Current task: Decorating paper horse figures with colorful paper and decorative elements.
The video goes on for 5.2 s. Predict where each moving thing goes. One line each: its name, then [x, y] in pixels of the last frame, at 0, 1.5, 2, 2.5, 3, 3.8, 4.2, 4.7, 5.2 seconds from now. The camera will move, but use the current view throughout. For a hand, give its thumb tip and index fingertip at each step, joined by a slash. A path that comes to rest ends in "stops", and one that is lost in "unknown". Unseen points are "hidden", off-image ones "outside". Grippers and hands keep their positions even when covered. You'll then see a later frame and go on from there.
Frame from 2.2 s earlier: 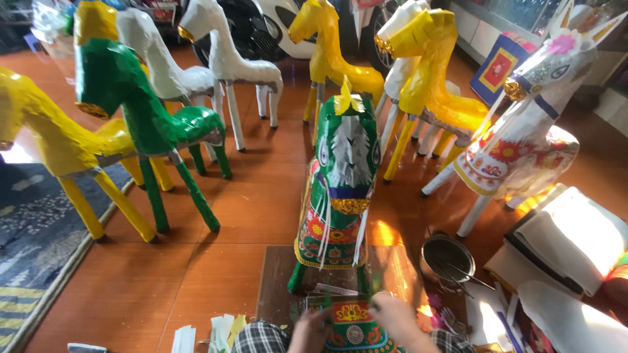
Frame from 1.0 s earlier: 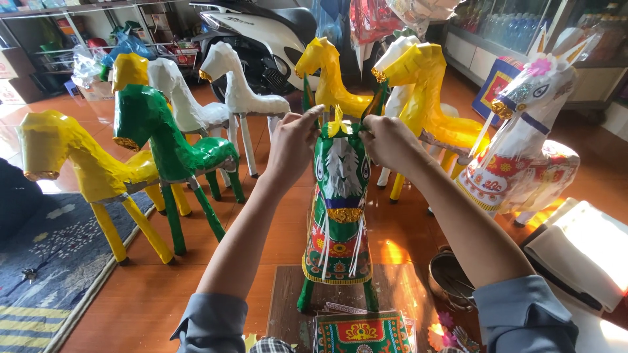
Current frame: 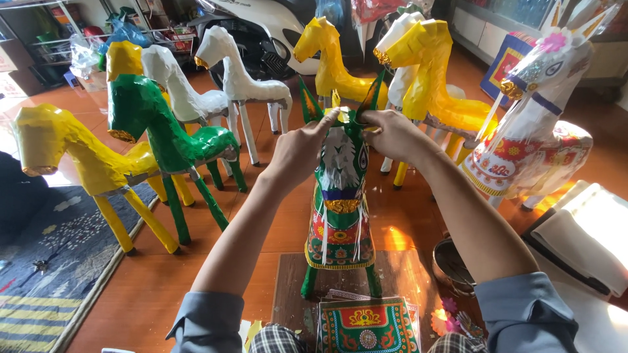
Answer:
orange paper flower: [440, 322] [440, 322] [440, 322] [440, 322] [440, 322] [440, 322] [440, 322] [440, 321] [427, 319]
orange paper flower stack: [440, 322] [440, 322] [440, 322] [440, 322] [440, 322] [440, 322] [440, 322] [440, 321] [427, 318]
left hand: [321, 141]/[338, 108] [327, 143]/[327, 120] [321, 123]/[323, 97] [350, 107]/[351, 78] [344, 108]/[345, 72] outside outside outside outside
right hand: [364, 132]/[350, 118] [361, 148]/[357, 134] [360, 143]/[359, 127] [362, 140]/[350, 123] [363, 145]/[352, 119] [406, 317]/[405, 307] outside [437, 320]/[441, 325] [431, 323]/[428, 318]

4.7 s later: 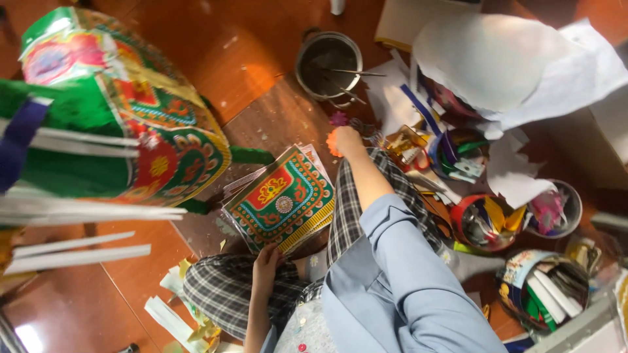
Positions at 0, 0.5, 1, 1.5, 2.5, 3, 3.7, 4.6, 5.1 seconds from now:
orange paper flower: [335, 143] [319, 161] [275, 225] [268, 229] [287, 213] [290, 210] [276, 231] [263, 232] [269, 241]
orange paper flower stack: [335, 143] [319, 160] [269, 231] [263, 230] [292, 209] [294, 208] [318, 137] stops
pink paper flower: hidden hidden hidden hidden [293, 210] [293, 219] [277, 222] [292, 226] [288, 230]
left hand: [276, 250]/[278, 244] [283, 244]/[282, 235] [267, 230]/[271, 241] [264, 235]/[267, 241] [270, 232]/[275, 221] [292, 230]/[285, 226] [272, 233]/[266, 228] [265, 226]/[274, 227] [263, 242]/[268, 244]
right hand: [332, 143]/[338, 145] [324, 162]/[319, 158] [285, 219]/[284, 215] [276, 238]/[268, 237] [294, 208]/[290, 211] [296, 212]/[290, 218] [276, 226]/[277, 213] [268, 245]/[261, 247] [330, 110]/[340, 94]

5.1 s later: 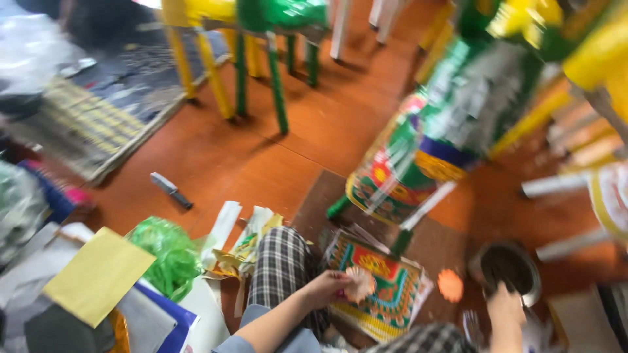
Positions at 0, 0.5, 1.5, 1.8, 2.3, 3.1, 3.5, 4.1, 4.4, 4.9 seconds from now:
orange paper flower: [359, 284] [362, 267] [346, 247] [348, 249] [352, 252] [386, 259] [383, 262] [365, 255] [379, 283] [381, 295]
pink paper flower: [342, 292] [346, 280] [333, 265] [335, 267] [337, 270] [372, 276] [378, 279] [394, 286] stops
thin glue stick: [511, 291] [511, 291] [364, 273] [370, 277] [381, 276] [525, 308] stops
left hand: [353, 280]/[354, 285] [356, 264]/[357, 266] [339, 247]/[346, 241] [340, 247]/[346, 243] [342, 247]/[350, 244] [376, 256]/[385, 253] [373, 258]/[381, 255] [353, 253]/[362, 247] [370, 268]/[382, 275] [373, 283]/[379, 293]
right hand: [483, 287]/[498, 289] [470, 296]/[470, 288] [390, 316]/[383, 299] [393, 317]/[384, 300] [402, 314]/[398, 296] [387, 286]/[393, 273] [375, 279]/[385, 272] [395, 281]/[392, 285] [401, 284]/[391, 288] [395, 292]/[380, 303]

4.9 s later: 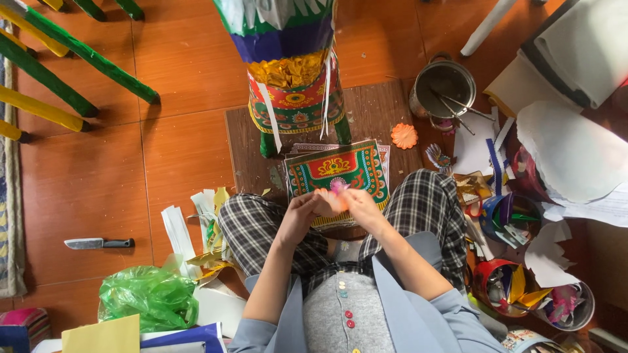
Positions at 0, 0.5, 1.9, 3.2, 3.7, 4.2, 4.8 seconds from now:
orange paper flower: [332, 201] [321, 205] [327, 186] [327, 186] [316, 187] stops
pink paper flower: [339, 187] [343, 194] [334, 202] [329, 186] [319, 187] [309, 187] [314, 189]
pink paper flower: [339, 185] [350, 187] [419, 145] stops
thin glue stick: [455, 116] [455, 116] [455, 116] [455, 116] [455, 116] [446, 113] [428, 109]
left hand: [318, 196]/[328, 200] [310, 197]/[320, 199] [314, 188]/[324, 185] [328, 194]/[318, 179] [313, 185]/[303, 175] [306, 189]/[307, 188] [310, 189]/[313, 187]
right hand: [340, 190]/[334, 208] [356, 185]/[343, 194] [337, 203]/[337, 200] [334, 189]/[336, 185] [389, 153]/[387, 158] [459, 135]/[447, 132] [416, 131]/[413, 132]

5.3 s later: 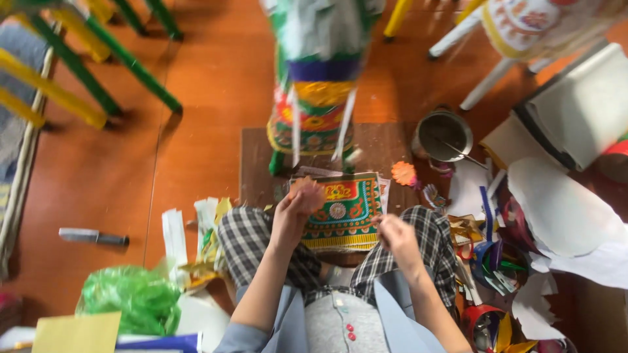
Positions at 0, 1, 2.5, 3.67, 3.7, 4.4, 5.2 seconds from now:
orange paper flower: [308, 194] [341, 201] [323, 15] outside outside outside outside
pink paper flower: [309, 194] [339, 199] [322, 24] outside stops
thin glue stick: [365, 186] [450, 155] hidden hidden hidden hidden hidden
left hand: [302, 191]/[308, 190] [327, 193]/[337, 197] [302, 45]/[277, 62] outside outside outside outside
right hand: [380, 223]/[373, 229] [459, 178]/[458, 173] outside outside outside outside [450, 26]/[421, 21]

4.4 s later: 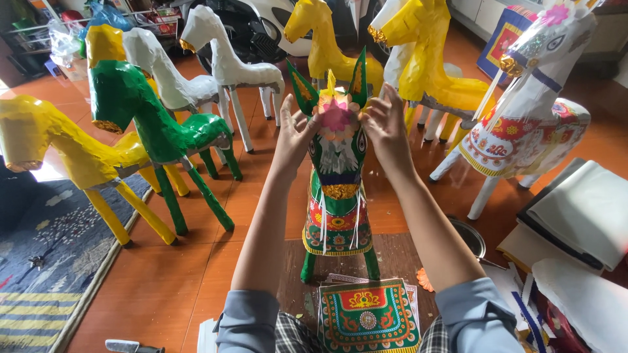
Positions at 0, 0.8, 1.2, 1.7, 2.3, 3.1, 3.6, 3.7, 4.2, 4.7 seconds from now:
decorated green paper horse: [338, 194] [338, 194] [338, 194] [328, 186] [334, 186] [322, 188] [338, 191] [345, 188] [319, 190] [174, 229]
green paper horse ear: [302, 90] [302, 90] [348, 90] [379, 89] hidden hidden hidden hidden hidden hidden
orange paper flower: [337, 116] [337, 115] [337, 115] [363, 124] [379, 132] hidden hidden hidden hidden hidden
pink paper flower: [336, 117] [336, 115] [336, 115] [362, 119] hidden hidden hidden hidden hidden hidden
left hand: [318, 113]/[288, 98] [302, 136]/[276, 116] [303, 257]/[294, 249] [295, 234]/[294, 239] [307, 239]/[294, 240] [299, 256]/[309, 263] [314, 257]/[307, 257] [313, 258]/[305, 253] [245, 342]/[246, 338] outside
right hand: [362, 119]/[385, 87] [404, 151]/[388, 150] [373, 262]/[371, 246] [363, 269]/[365, 260] [380, 271]/[380, 266] [356, 263]/[356, 262] [358, 266]/[365, 260] [358, 269]/[366, 263] [343, 268]/[352, 275] [251, 298]/[260, 294]

